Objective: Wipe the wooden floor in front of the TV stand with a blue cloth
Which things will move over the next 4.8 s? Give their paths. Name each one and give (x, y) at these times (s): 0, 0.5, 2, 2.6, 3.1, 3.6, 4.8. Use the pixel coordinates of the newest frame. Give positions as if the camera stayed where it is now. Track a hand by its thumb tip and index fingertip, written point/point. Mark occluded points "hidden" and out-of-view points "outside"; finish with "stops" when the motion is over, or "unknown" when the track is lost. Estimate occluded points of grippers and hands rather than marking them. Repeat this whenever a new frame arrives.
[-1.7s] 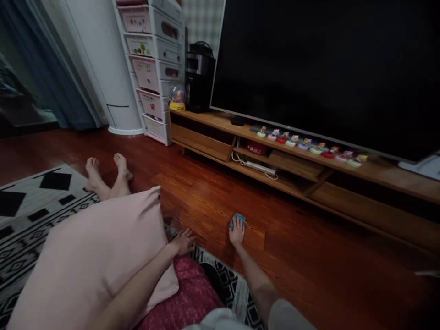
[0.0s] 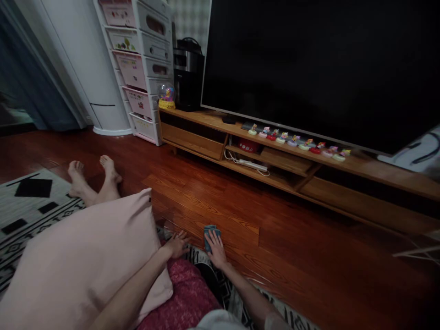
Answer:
blue cleaning cloth: (211, 237) (237, 221) (259, 245) (261, 229) (223, 236) (231, 220) (228, 223)
left hand: (189, 251)/(193, 241) (188, 251)/(192, 239) (194, 259)/(200, 248) stops
right hand: (210, 251)/(205, 233) (230, 229)/(232, 217) (248, 249)/(253, 237) (253, 232)/(257, 222) (222, 252)/(217, 234) (223, 227)/(227, 215) (225, 235)/(223, 220)

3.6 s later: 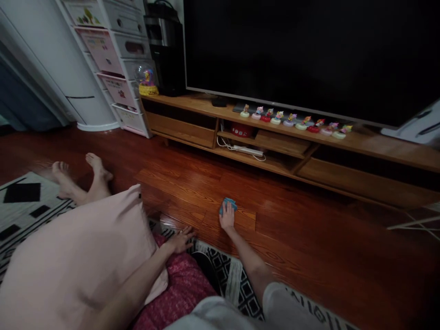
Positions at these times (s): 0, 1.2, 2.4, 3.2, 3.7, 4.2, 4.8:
blue cleaning cloth: (228, 207) (225, 211) (234, 216) (236, 215) (223, 207) (216, 230) (222, 201)
right hand: (220, 215)/(224, 203) (222, 222)/(220, 208) (227, 223)/(227, 212) (227, 221)/(229, 212) (216, 213)/(216, 204) (211, 239)/(208, 227) (214, 205)/(216, 198)

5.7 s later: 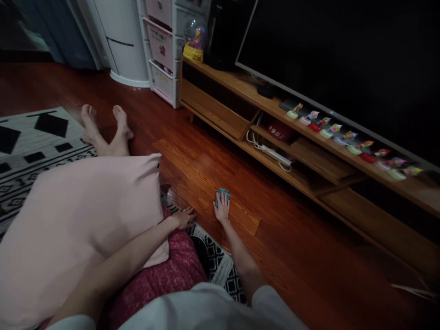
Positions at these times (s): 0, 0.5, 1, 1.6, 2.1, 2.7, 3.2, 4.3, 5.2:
blue cleaning cloth: (223, 198) (215, 217) (213, 219) (211, 203) (243, 225) (217, 215) (205, 212) (210, 214) (220, 218)
left hand: (192, 227)/(196, 217) (194, 223)/(202, 213) (195, 215)/(206, 209) (192, 213)/(205, 205) (193, 214)/(206, 205) stops
right hand: (214, 202)/(217, 193) (207, 225)/(208, 213) (205, 228)/(205, 216) (204, 209)/(204, 197) (233, 227)/(236, 218) (211, 223)/(211, 212) (196, 219)/(198, 207) (201, 223)/(202, 211) (213, 222)/(214, 211)

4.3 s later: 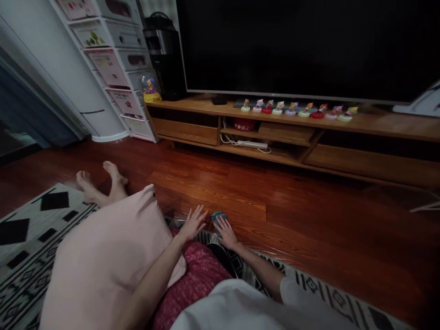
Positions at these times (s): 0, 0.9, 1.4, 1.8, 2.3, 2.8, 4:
blue cleaning cloth: (219, 222) (230, 221) (224, 220) (219, 207) (237, 230) (241, 212) (250, 219)
right hand: (214, 234)/(212, 222) (225, 228)/(222, 217) (219, 229)/(216, 218) (213, 213)/(212, 204) (232, 240)/(229, 228) (233, 218)/(234, 208) (243, 224)/(242, 214)

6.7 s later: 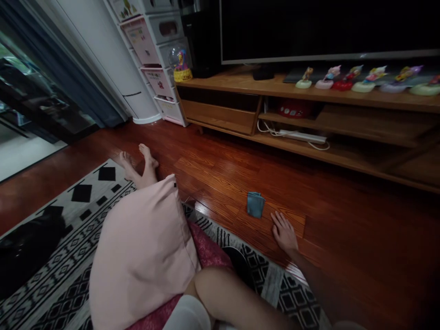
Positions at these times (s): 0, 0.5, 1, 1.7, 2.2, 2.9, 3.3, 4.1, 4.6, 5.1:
blue cleaning cloth: (255, 204) (255, 204) (255, 204) (253, 195) (219, 184) (235, 204) (236, 217) (247, 209) (245, 221) (235, 220)

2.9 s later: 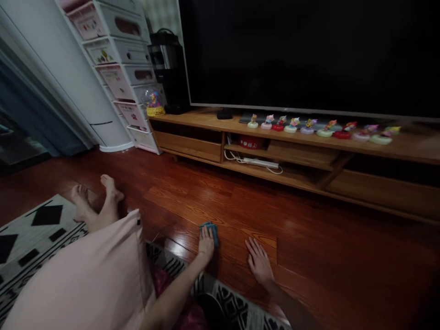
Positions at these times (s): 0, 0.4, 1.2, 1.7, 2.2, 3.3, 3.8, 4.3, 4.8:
blue cleaning cloth: (209, 235) (211, 250) (221, 239) (219, 253) (210, 254) (218, 239) (198, 235) (193, 228) (199, 234)
left hand: (209, 242)/(212, 231) (209, 257)/(213, 246) (220, 245)/(224, 235) (218, 260)/(221, 248) (213, 262)/(212, 251) (216, 251)/(223, 238) (200, 247)/(203, 233) (193, 240)/(197, 226) (203, 246)/(205, 231)

